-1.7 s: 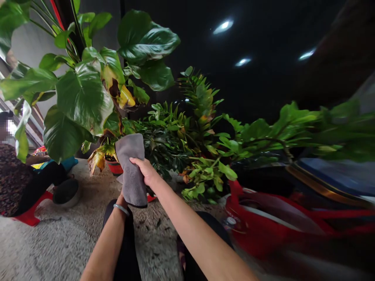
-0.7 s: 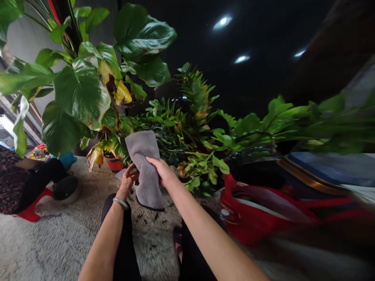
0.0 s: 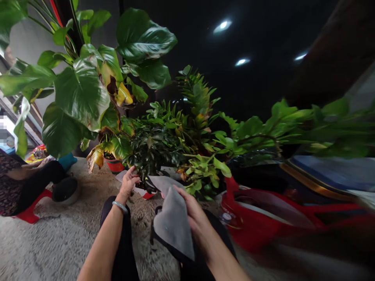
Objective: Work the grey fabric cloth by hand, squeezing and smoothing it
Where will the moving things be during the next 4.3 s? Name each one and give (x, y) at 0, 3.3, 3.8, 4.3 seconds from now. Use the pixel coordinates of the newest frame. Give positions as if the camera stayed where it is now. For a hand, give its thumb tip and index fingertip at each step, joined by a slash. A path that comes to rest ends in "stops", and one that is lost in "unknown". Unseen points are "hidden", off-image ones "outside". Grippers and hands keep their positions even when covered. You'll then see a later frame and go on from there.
grey cloth: (174, 221) (143, 197) (151, 201) (156, 211)
right hand: (170, 184)/(170, 189) (139, 178)/(139, 180) (144, 181)/(143, 183) (154, 184)/(152, 186)

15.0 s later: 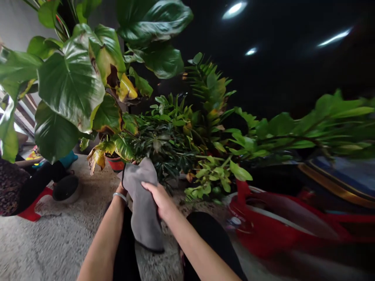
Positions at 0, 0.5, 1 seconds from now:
grey cloth: (143, 203) (144, 201) (158, 169)
right hand: (140, 181)/(140, 183) (142, 182)/(141, 184) (157, 163)/(155, 163)

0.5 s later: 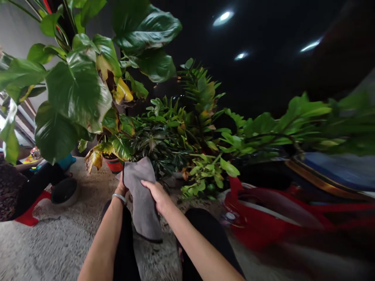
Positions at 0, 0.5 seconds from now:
grey cloth: (142, 198) (154, 167)
right hand: (140, 180)/(139, 182) (153, 161)/(152, 162)

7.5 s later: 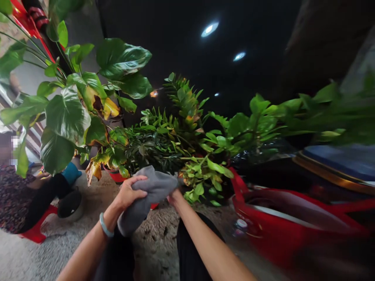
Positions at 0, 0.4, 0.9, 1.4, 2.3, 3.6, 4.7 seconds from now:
grey cloth: (145, 195) (143, 153) (121, 163) (112, 166) (126, 180) (146, 179) (129, 184)
left hand: (148, 193)/(146, 178) (143, 162)/(137, 149) (123, 168)/(118, 158) (113, 168)/(107, 159) (124, 177)/(120, 166) (143, 176)/(146, 167) (126, 172)/(123, 165)
right hand: (156, 176)/(156, 178) (156, 180)/(158, 177) (157, 185)/(160, 182) (154, 186)/(157, 183) (156, 186)/(160, 185) stops

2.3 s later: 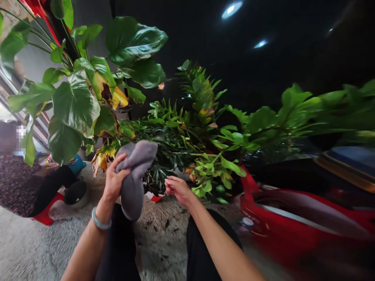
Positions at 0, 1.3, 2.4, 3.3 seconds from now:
grey cloth: (134, 173) (154, 174) (136, 177) (147, 154)
left hand: (132, 170)/(127, 159) (152, 170)/(154, 161) (133, 166)/(130, 158) (144, 159)/(142, 149)

